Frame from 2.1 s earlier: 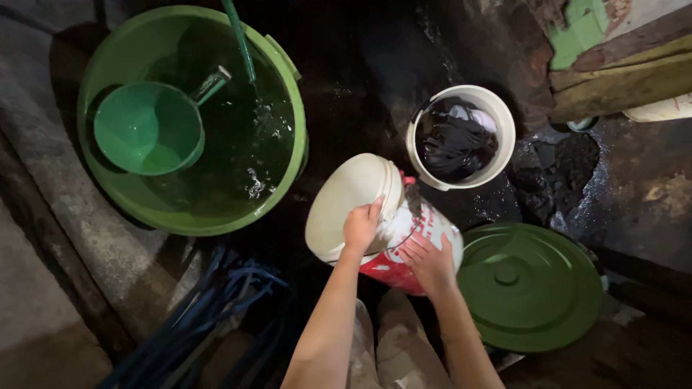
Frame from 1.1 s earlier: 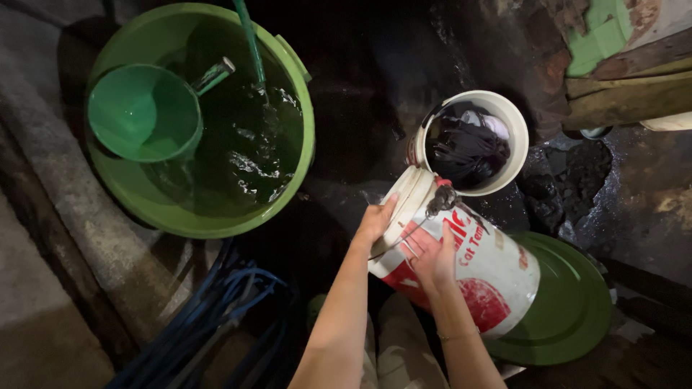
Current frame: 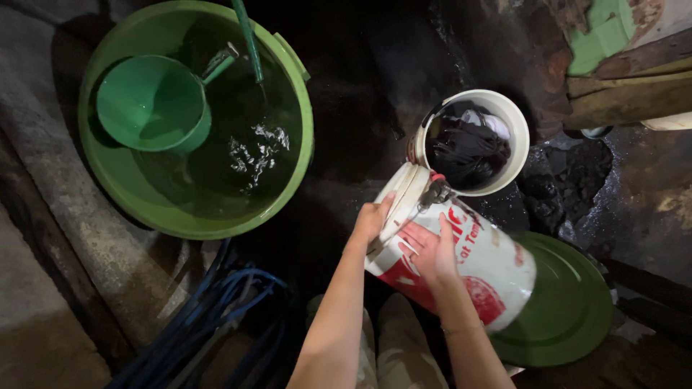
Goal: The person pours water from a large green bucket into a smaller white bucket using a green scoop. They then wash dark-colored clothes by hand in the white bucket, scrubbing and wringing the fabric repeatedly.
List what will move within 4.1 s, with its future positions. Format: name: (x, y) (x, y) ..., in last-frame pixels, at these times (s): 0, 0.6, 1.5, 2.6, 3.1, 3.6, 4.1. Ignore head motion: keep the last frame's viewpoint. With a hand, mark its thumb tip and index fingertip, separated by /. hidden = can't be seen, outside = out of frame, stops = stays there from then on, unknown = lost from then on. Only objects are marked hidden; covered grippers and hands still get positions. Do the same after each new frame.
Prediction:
white bucket with red label: (451, 251) (362, 204) (346, 211) (343, 208) (349, 191) (354, 181) (323, 183)
left hand: (392, 194)/(391, 214) (398, 225)/(386, 221) (386, 239)/(386, 239) (362, 238)/(359, 236) (316, 208)/(286, 204) (314, 207)/(303, 193) (312, 183)/(317, 183)
right hand: (445, 215)/(405, 224) (432, 222)/(413, 224) (401, 233)/(397, 238) (386, 221)/(393, 215) (397, 175)/(396, 175) (405, 171)/(406, 164) (389, 170)/(380, 164)

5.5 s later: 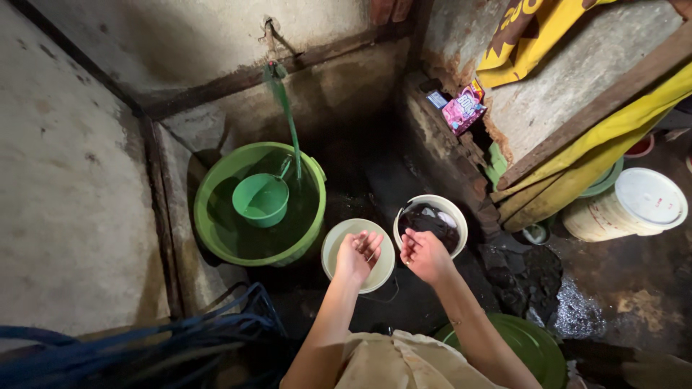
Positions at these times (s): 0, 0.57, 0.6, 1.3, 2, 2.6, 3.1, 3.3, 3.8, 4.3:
green plastic scoop: (261, 199) (261, 199) (261, 199) (261, 199) (261, 199) (248, 230) (261, 235) (251, 227) (262, 243) (262, 220)
left hand: (357, 235)/(363, 234) (360, 243)/(366, 242) (360, 243)/(366, 242) (353, 253)/(359, 251) (295, 285)/(304, 283) (256, 256)/(245, 256) (237, 246)/(229, 253) (245, 262)/(250, 264) (249, 275)/(258, 272) (268, 276)/(272, 271)
right hand: (417, 234)/(408, 233) (416, 238)/(410, 238) (417, 238)/(410, 238) (413, 243)/(408, 241) (341, 256)/(337, 260) (279, 214)/(283, 201) (288, 226)/(295, 230) (283, 227)/(286, 213) (291, 242)/(296, 244) (298, 231)/(302, 234)

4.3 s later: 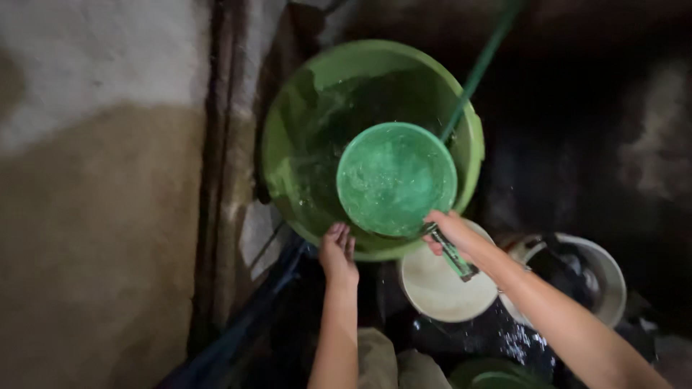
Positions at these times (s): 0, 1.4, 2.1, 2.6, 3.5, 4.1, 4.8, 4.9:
green plastic scoop: (396, 179) (582, 292) (512, 243) (353, 165) (424, 196) (563, 291) (583, 286) (579, 287)
left hand: (334, 231)/(338, 223) (436, 284)/(447, 279) (396, 243)/(418, 232) (322, 202)/(338, 199) (328, 224)/(342, 221) (430, 269)/(448, 263) (445, 290)/(461, 284) (444, 290)/(459, 284)
right hand: (426, 217)/(431, 224) (568, 323)/(594, 324) (504, 287)/(532, 278) (394, 186)/(396, 175) (455, 232)/(457, 241) (583, 326)/(578, 324) (568, 330)/(592, 326) (563, 332)/(590, 327)

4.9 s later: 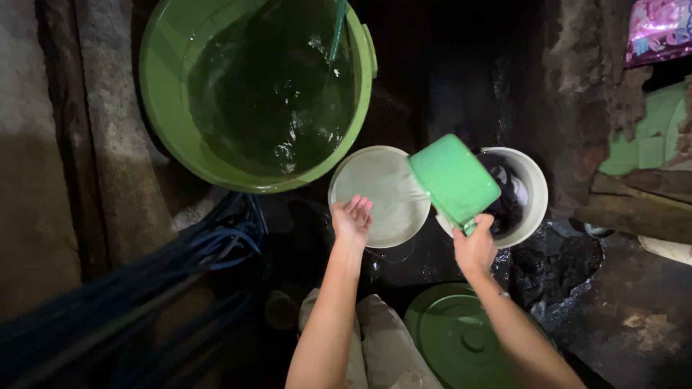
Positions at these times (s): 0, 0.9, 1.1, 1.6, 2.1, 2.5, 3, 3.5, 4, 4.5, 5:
green plastic scoop: (454, 179) (246, 56) (251, 78) (246, 74) (332, 117) (426, 161) (458, 156) (434, 162) (261, 33) (245, 86) (244, 69)
left hand: (341, 203)/(360, 196) (217, 123)/(237, 116) (203, 122)/(224, 115) (192, 138)/(207, 130) (258, 139)/(276, 129) (328, 171)/(351, 165) (338, 181)/(356, 175) (323, 169)/(344, 161) (220, 118)/(240, 106) (188, 122)/(207, 114) (198, 131)/(218, 121)
right hand: (455, 228)/(479, 220) (278, 86)/(280, 69) (282, 103)/(289, 89) (272, 107)/(277, 116) (370, 160)/(379, 175) (451, 201)/(456, 199) (463, 202)/(485, 198) (449, 211)/(473, 194) (294, 88)/(311, 63) (269, 112)/(283, 105) (280, 104)/(289, 113)

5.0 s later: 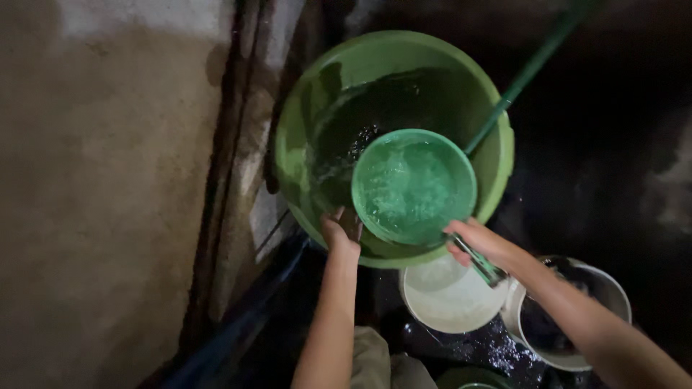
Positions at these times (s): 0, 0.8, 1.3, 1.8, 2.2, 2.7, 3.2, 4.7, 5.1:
green plastic scoop: (414, 187) (582, 292) (566, 288) (493, 242) (403, 167) (413, 135) stops
left hand: (326, 214)/(343, 205) (449, 287)/(462, 280) (453, 293)/(465, 285) (403, 252)/(421, 243) (345, 236)/(347, 233) (463, 259)/(469, 250) (665, 381)/(659, 374) (559, 358)/(552, 348) (606, 361)/(598, 356)
right hand: (443, 228)/(451, 239) (603, 343)/(616, 345) (583, 352)/(613, 346) (513, 310)/(513, 307) (426, 209)/(421, 211) (576, 312)/(544, 289) outside outside outside

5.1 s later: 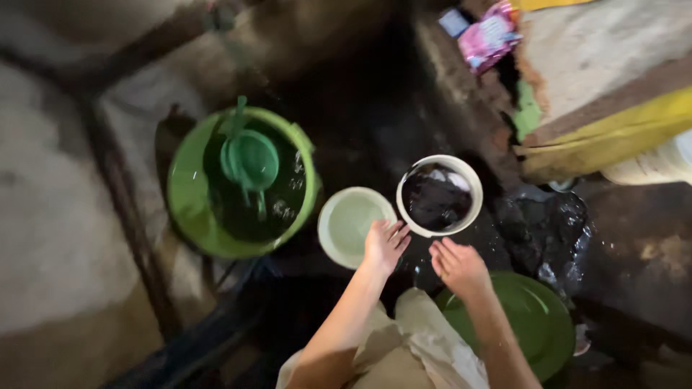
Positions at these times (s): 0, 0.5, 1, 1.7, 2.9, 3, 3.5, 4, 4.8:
green plastic scoop: (250, 160) (250, 160) (250, 160) (250, 160) (274, 167) (273, 168) (261, 181) (251, 181) (249, 196)
left hand: (384, 226)/(392, 225) (304, 239)/(313, 234) (234, 228)/(240, 225) (232, 237)/(232, 241) (264, 237)/(269, 234) (266, 236)/(271, 233) (263, 241)/(268, 238) (257, 219)/(263, 215) (259, 243)/(263, 242)
right hand: (448, 251)/(435, 245) (370, 215)/(359, 216) (243, 198)/(240, 204) (272, 212)/(270, 213) (278, 200)/(281, 206) (278, 204)/(283, 208) (289, 204)/(287, 185) (281, 197)/(288, 187) (277, 216)/(269, 201)

